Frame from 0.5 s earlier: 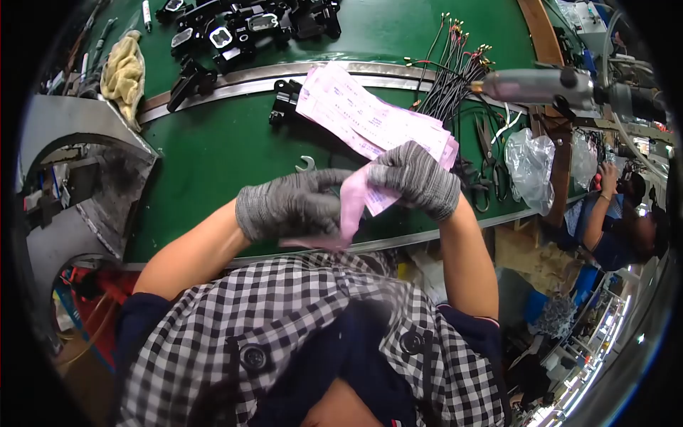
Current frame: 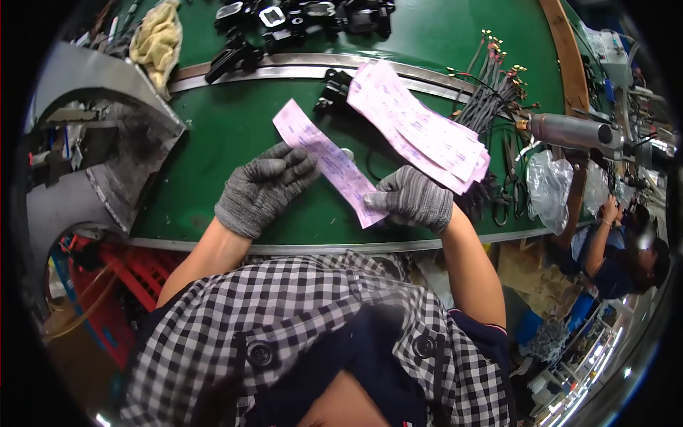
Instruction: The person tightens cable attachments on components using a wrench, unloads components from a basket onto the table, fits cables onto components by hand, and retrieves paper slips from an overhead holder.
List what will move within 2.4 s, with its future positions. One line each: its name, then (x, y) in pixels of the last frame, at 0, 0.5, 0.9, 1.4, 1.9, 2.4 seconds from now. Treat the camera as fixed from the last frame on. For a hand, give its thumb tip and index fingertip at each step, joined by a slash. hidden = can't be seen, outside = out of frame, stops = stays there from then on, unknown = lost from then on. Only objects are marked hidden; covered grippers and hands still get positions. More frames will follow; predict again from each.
single pink paper slip: (329, 162) (298, 173) (298, 173) (298, 173) (306, 179) (299, 172)
left hand: (278, 149)/(298, 139) (252, 176)/(265, 171) (254, 185)/(263, 178) (256, 193)/(266, 188) (280, 173)/(292, 150) (280, 171)/(289, 151)
right hand: (365, 201)/(384, 217) (404, 148)/(422, 108) (404, 153)/(416, 95) (425, 134)/(426, 104) (406, 147)/(420, 111) (408, 157)/(422, 113)

